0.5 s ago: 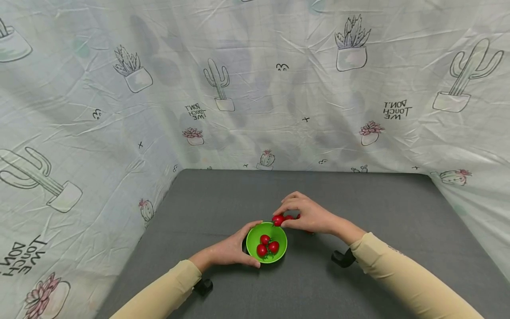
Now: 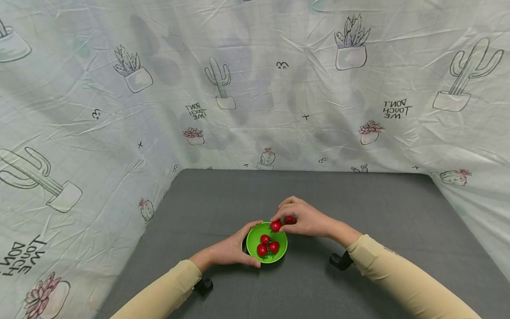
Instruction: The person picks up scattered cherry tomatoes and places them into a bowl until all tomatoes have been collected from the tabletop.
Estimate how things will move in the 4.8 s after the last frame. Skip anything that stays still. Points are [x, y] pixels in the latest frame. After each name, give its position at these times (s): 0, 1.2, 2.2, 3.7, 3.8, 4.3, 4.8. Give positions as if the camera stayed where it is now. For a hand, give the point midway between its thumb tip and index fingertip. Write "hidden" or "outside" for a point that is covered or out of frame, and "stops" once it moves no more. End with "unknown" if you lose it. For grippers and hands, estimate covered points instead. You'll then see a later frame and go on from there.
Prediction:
right hand: [273, 228] [273, 229] [299, 208] [320, 220] [320, 221] [320, 226] [322, 227]

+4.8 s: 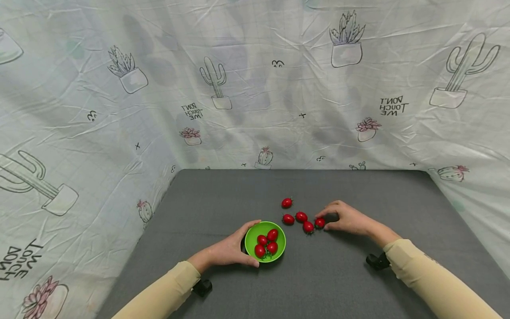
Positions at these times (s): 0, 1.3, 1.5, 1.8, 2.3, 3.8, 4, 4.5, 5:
red cherry tomato: [320, 222] [319, 218] [321, 215] [316, 212] [303, 213] [270, 218] [268, 218] [261, 224] [261, 225]
right hand: [320, 224] [319, 219] [319, 217] [315, 214] [302, 215] [268, 220] stops

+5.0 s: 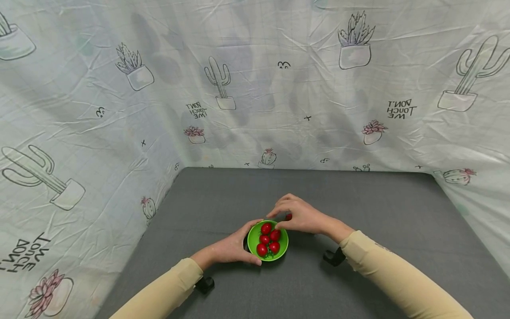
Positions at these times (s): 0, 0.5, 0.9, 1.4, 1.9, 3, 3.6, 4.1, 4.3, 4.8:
right hand: [270, 225] [284, 216] [293, 211] [295, 199] [293, 197] [286, 203] [287, 204] [288, 199] [288, 198] [285, 203]

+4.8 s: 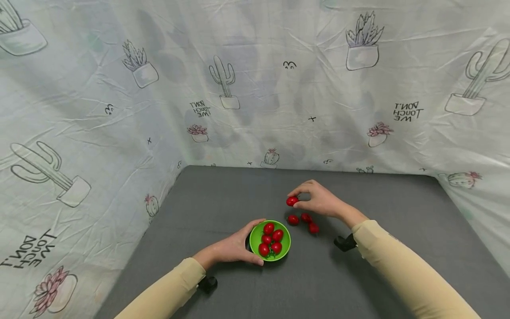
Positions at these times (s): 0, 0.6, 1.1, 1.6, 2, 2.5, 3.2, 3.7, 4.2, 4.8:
red cherry tomato: [292, 200] [285, 213] [283, 227] [281, 237] [280, 239] [281, 245] stops
right hand: [289, 203] [282, 216] [280, 231] [279, 241] [278, 244] [281, 241] [300, 230] [309, 227] [313, 227] [313, 229]

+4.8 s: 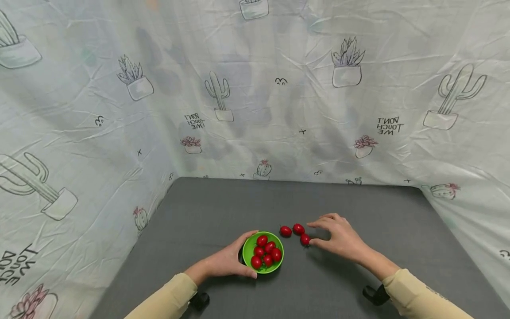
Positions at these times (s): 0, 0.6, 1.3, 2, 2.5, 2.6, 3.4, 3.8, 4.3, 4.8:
red cherry tomato: [305, 239] [305, 239] [307, 237] [308, 237] [308, 237] [308, 236] [312, 229] [306, 222] [292, 222] [278, 224]
right hand: [307, 236] [305, 236] [305, 240] [306, 238] [307, 239] [307, 240] [309, 232] [304, 225] [290, 225] [277, 228]

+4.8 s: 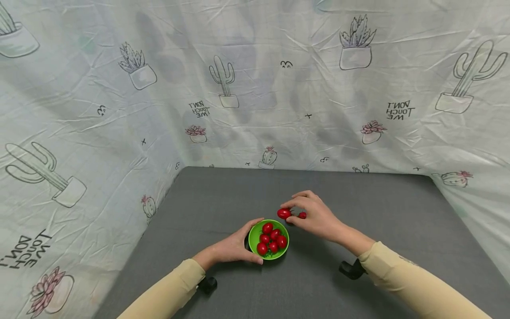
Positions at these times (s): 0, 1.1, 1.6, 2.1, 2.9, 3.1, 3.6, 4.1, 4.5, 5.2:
red cherry tomato: [284, 213] [264, 224] [262, 230] [257, 239] stops
right hand: [282, 216] [262, 228] [260, 233] [259, 234] [271, 226] [277, 224] [288, 222] [301, 219] [305, 217] [304, 216]

